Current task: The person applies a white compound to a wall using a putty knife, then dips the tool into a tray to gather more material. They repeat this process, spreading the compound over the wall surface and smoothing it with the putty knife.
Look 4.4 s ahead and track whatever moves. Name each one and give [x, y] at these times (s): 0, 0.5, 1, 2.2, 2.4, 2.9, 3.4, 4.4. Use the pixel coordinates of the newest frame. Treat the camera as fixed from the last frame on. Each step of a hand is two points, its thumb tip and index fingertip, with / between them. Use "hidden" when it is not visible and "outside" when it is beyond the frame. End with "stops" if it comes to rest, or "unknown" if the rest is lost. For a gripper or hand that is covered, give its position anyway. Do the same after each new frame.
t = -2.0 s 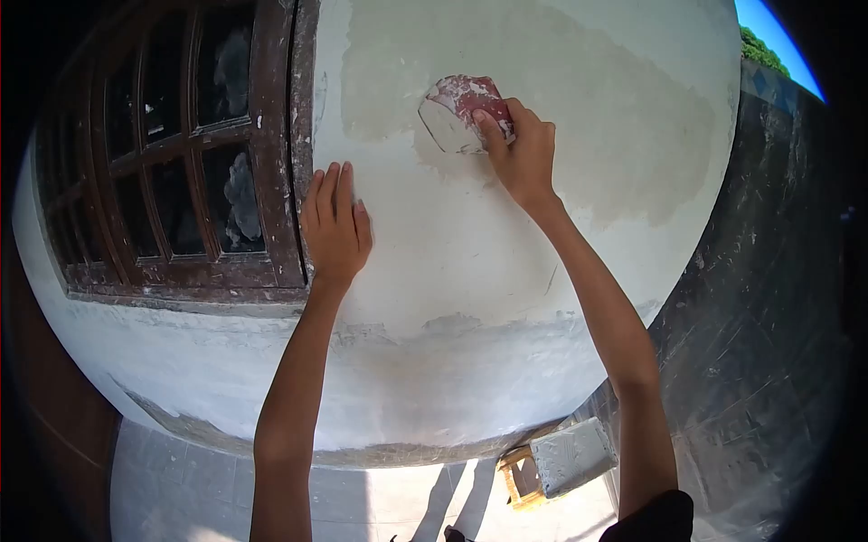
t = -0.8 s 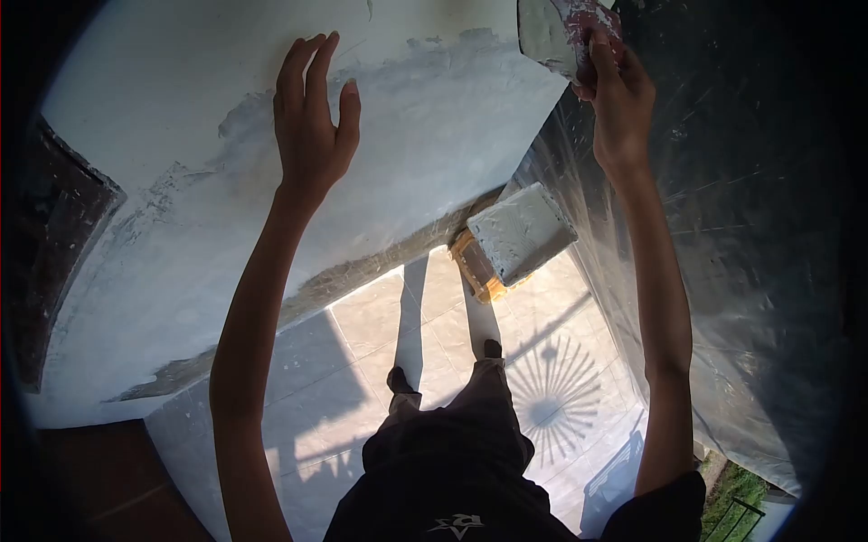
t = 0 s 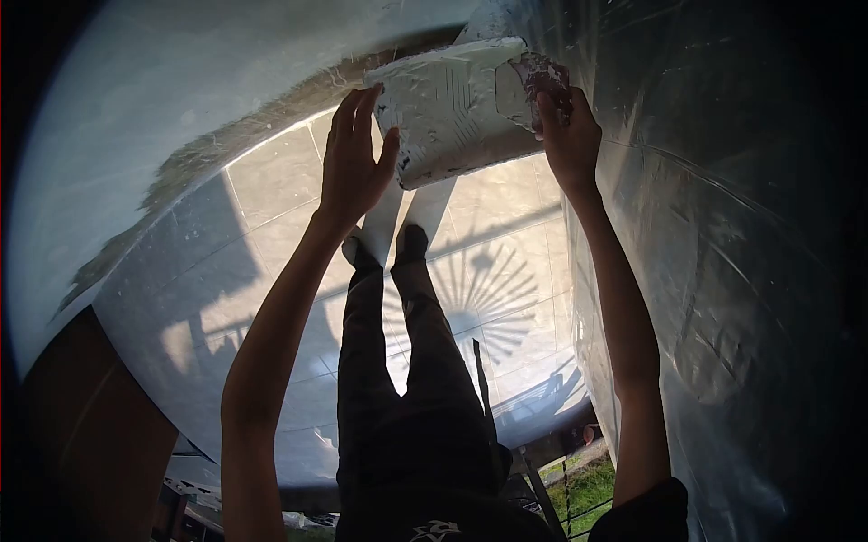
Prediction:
red plastic putty knife: [530, 89] [498, 102] [482, 98] [457, 150] [459, 150] [456, 124] outside hidden
left hand: [394, 130]/[377, 86] [436, 184]/[387, 139] [433, 186]/[384, 140] [433, 187]/[383, 143] [434, 187]/[383, 143] [409, 162]/[362, 132] [194, 129]/[131, 121] unknown
right hand: [538, 95]/[548, 95] [496, 106]/[505, 103] [484, 106]/[487, 101] [459, 145]/[458, 138] [457, 142]/[458, 138] [455, 111]/[453, 111] outside unknown

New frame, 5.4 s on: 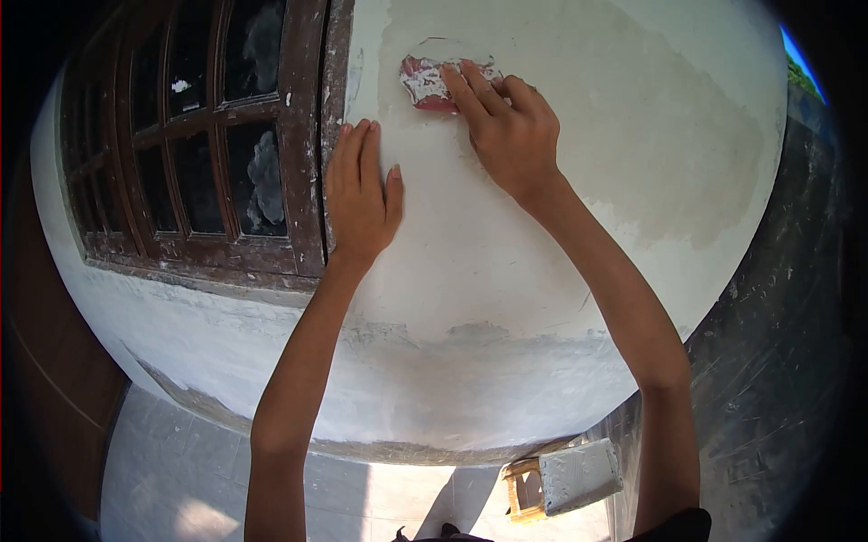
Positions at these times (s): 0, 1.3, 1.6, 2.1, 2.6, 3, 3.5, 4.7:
red plastic putty knife: [445, 77] [453, 90] [446, 82] [431, 163] [446, 100] [445, 82] [448, 94] [428, 175]
right hand: [474, 99]/[455, 73] [489, 117]/[471, 88] [477, 107]/[458, 80] [462, 188]/[441, 162] [475, 123]/[456, 95] [490, 106]/[470, 77] [483, 116]/[463, 86] [462, 191]/[442, 166]

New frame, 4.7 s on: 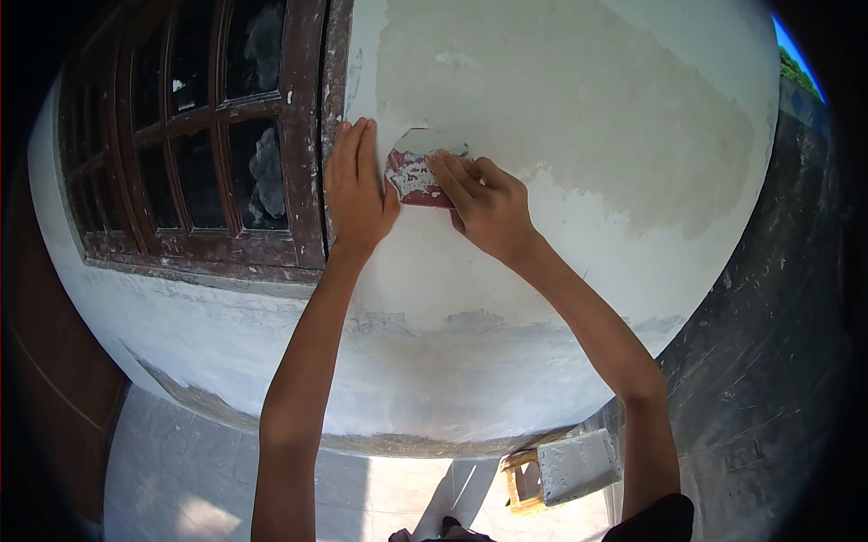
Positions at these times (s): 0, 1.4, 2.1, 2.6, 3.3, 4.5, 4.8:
red plastic putty knife: [425, 168] [556, 66] [447, 70] [459, 62] [553, 49] [572, 65] [487, 67]
right hand: [457, 183]/[438, 159] [567, 72]/[576, 73] [465, 70]/[479, 69] [469, 63]/[489, 61] [553, 52]/[571, 51] [583, 67]/[587, 74] [498, 71]/[516, 68]

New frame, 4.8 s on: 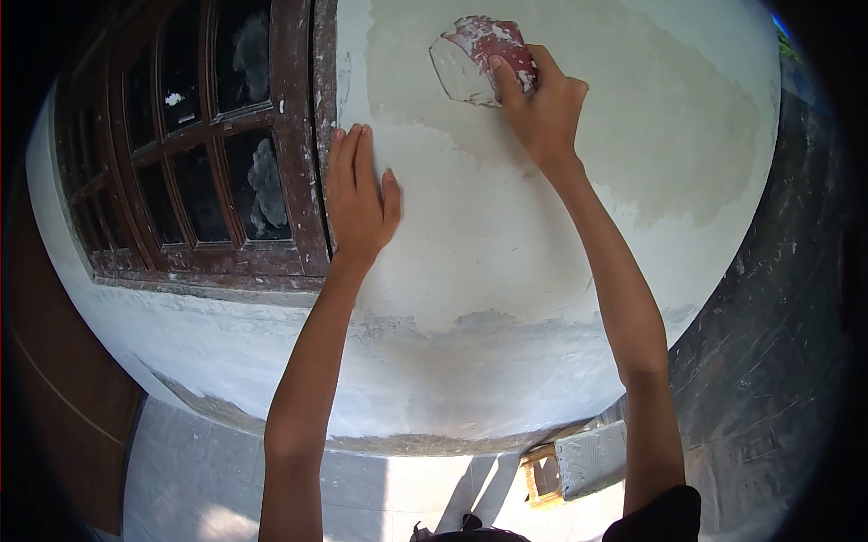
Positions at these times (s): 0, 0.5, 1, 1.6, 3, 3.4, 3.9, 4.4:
red plastic putty knife: [480, 61] [455, 62] [451, 66] [621, 156] [617, 466] [600, 461] [589, 476] [590, 476]
right hand: [492, 64]/[511, 59] [465, 64]/[486, 65] [459, 70]/[479, 70] [638, 163]/[636, 166] [620, 467]/[623, 463] [604, 463]/[605, 458] [598, 477]/[594, 473] [598, 475]/[595, 472]

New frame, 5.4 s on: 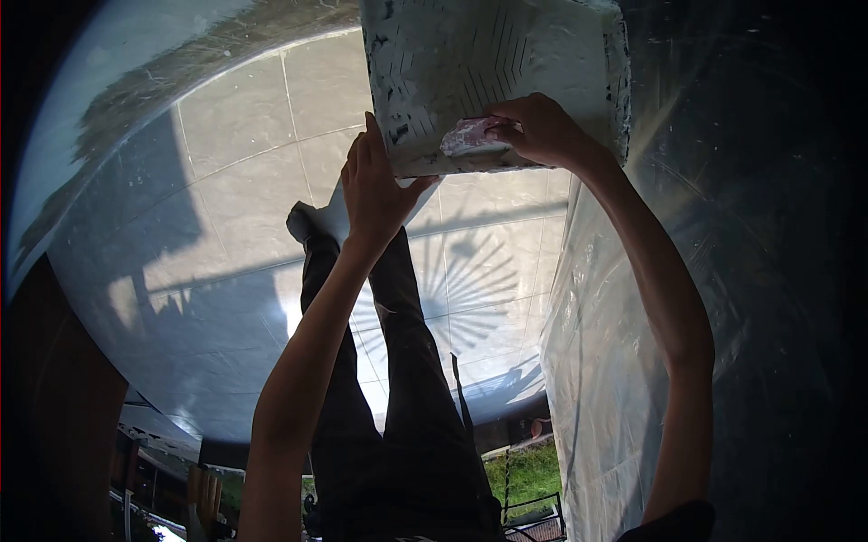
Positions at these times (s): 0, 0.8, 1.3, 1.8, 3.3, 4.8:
red plastic putty knife: [476, 137] [578, 56] hidden hidden hidden hidden
left hand: [433, 176]/[369, 114] [318, 166]/[220, 94] unknown
right hand: [487, 134]/[480, 123] [600, 29]/[555, 15] unknown

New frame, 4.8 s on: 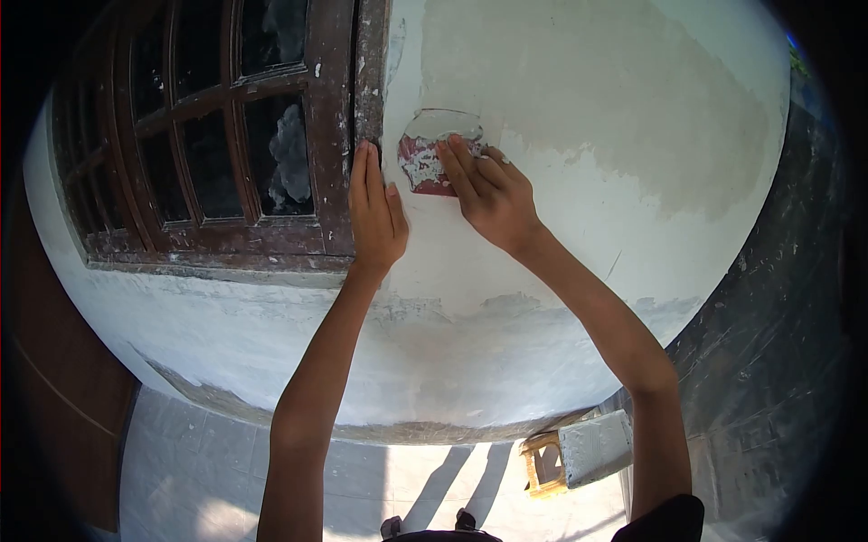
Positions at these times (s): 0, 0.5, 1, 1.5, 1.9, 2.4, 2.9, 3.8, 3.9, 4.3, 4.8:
red plastic putty knife: [438, 152] [433, 94] [454, 100] [447, 216] [464, 156] [448, 146] [458, 107] [545, 62] [520, 61] [531, 64] [561, 56]
right hand: [463, 173]/[446, 144] [455, 121]/[441, 86] [490, 128]/[468, 93] [473, 232]/[461, 210] [480, 158]/[485, 144] [473, 143]/[483, 138] [472, 113]/[483, 107] [550, 65]/[560, 71] [537, 64]/[543, 68] [537, 66]/[547, 70] [561, 59]/[566, 64]

